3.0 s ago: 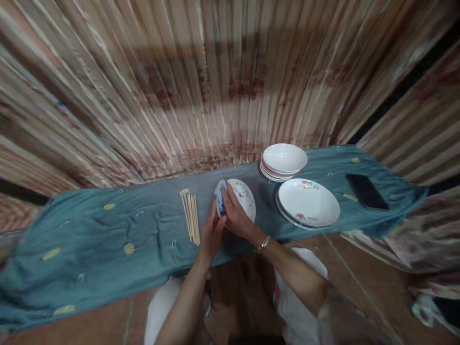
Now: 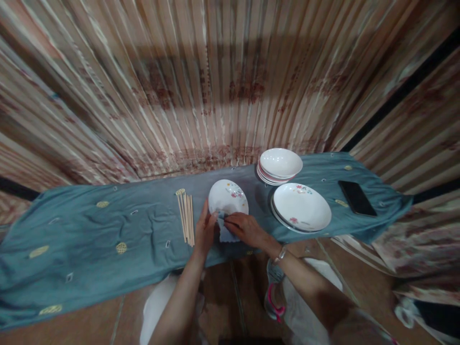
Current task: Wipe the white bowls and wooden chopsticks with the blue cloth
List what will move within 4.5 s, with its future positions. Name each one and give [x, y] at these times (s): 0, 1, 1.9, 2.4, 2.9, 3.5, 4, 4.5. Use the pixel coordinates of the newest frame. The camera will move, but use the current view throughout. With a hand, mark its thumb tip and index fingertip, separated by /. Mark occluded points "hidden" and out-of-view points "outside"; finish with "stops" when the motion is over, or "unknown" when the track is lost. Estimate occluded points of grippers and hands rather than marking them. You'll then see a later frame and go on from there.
light blue cloth: [227, 228] [221, 213] [236, 194] [217, 216] [226, 228] [236, 214] [226, 191] [214, 211]
right hand: [226, 225]/[223, 224] [220, 206]/[222, 205] [239, 185]/[240, 188] [213, 215]/[211, 207] [224, 233]/[218, 227] [240, 214]/[236, 215] [228, 198]/[226, 187] [216, 213]/[207, 211]

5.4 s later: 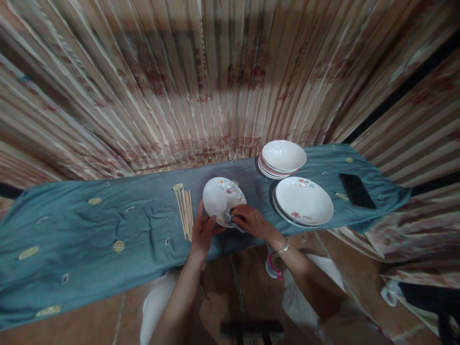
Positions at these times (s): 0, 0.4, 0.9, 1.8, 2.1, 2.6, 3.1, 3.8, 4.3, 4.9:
white floral bowl: [225, 201] [225, 201] [225, 201] [225, 201] [225, 202] [225, 202] [226, 205] [229, 203] [223, 203] [215, 197]
light blue cloth: [231, 218] [223, 201] [218, 215] [236, 214] [239, 198] [231, 190] [218, 186] [206, 196] [219, 197] [231, 198]
right hand: [232, 219]/[229, 218] [228, 209]/[223, 196] [224, 224]/[214, 220] [241, 215]/[238, 216] [241, 207]/[235, 203] [237, 198]/[232, 183] [224, 189]/[218, 175] [214, 199]/[203, 191] unknown

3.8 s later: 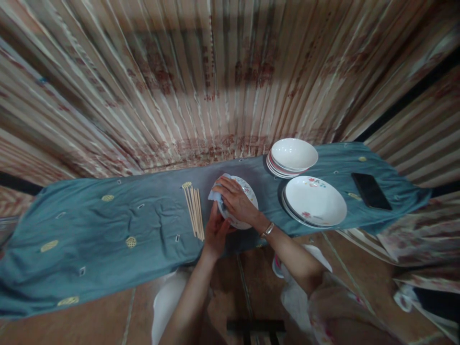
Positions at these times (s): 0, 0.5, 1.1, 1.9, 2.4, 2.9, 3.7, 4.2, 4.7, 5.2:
white floral bowl: [238, 201] [233, 202] [224, 196] [227, 193] [229, 191] [228, 194] stops
light blue cloth: [216, 195] [228, 196] [239, 197] [226, 218] [220, 199] [229, 196] [223, 213] [222, 200] [227, 213] [239, 213]
left hand: [231, 218]/[216, 199] [229, 218]/[212, 199] [223, 213]/[202, 197] [226, 212]/[208, 196] [230, 213]/[215, 194] [229, 213]/[211, 195] [222, 210]/[214, 195] [223, 212]/[219, 197] unknown

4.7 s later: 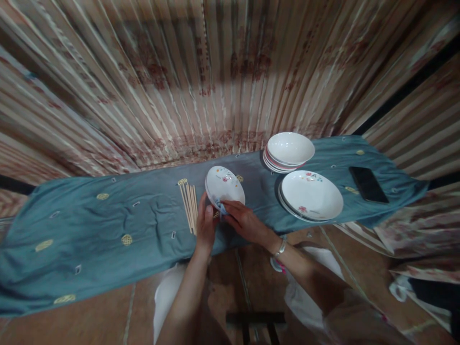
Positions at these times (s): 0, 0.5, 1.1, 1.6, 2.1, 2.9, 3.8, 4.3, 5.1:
white floral bowl: [226, 189] [226, 190] [229, 192] [232, 189] [223, 189] [210, 190] [217, 185] [216, 187] [226, 186]
light blue cloth: [222, 209] [234, 209] [237, 209] [264, 171] [225, 179] [224, 187] [222, 187] [227, 192] [220, 184]
right hand: [225, 217]/[217, 208] [238, 215]/[231, 210] [242, 212]/[234, 208] [265, 175]/[258, 169] [220, 197]/[218, 174] [224, 197]/[230, 180] [216, 206]/[223, 181] [225, 207]/[228, 186] [218, 201]/[213, 182]

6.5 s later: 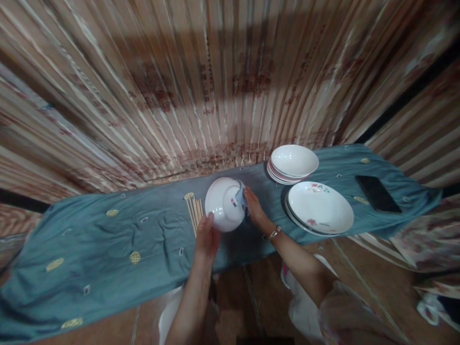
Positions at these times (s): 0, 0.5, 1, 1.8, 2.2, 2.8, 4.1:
white floral bowl: [226, 204] [222, 206] [221, 205] [230, 202] [237, 202] [247, 201] [237, 201]
light blue cloth: [242, 198] [241, 200] [237, 219] [232, 219] [235, 207] [243, 195] [246, 191]
left hand: [214, 212]/[214, 205] [208, 209]/[212, 202] [206, 208]/[209, 200] [210, 206]/[225, 203] unknown
right hand: [244, 189]/[239, 183] [244, 203]/[246, 192] [236, 230]/[245, 208] [232, 241]/[222, 225] [232, 226]/[227, 207] [239, 210]/[238, 187] [248, 196]/[249, 181]

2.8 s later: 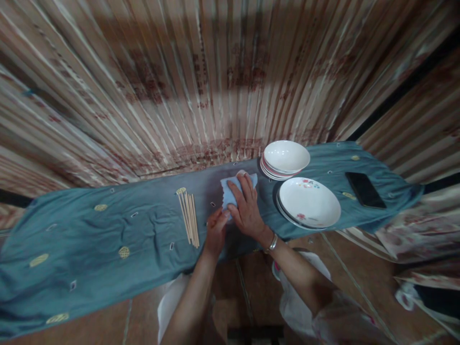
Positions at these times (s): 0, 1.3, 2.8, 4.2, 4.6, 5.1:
white floral bowl: [237, 196] [227, 196] [230, 195] [234, 196] [237, 200] [240, 200]
light blue cloth: [233, 190] [237, 186] [239, 183] [251, 215] [250, 224] [249, 229]
left hand: [228, 211]/[229, 205] [232, 217]/[229, 204] [234, 217]/[234, 203] [237, 228]/[248, 208] [239, 224]/[246, 206] [228, 208]/[211, 195]
right hand: [229, 205]/[228, 182] [239, 191]/[241, 176] [241, 184]/[240, 171] [242, 210]/[236, 215] [249, 210]/[244, 217] [254, 213]/[250, 222]

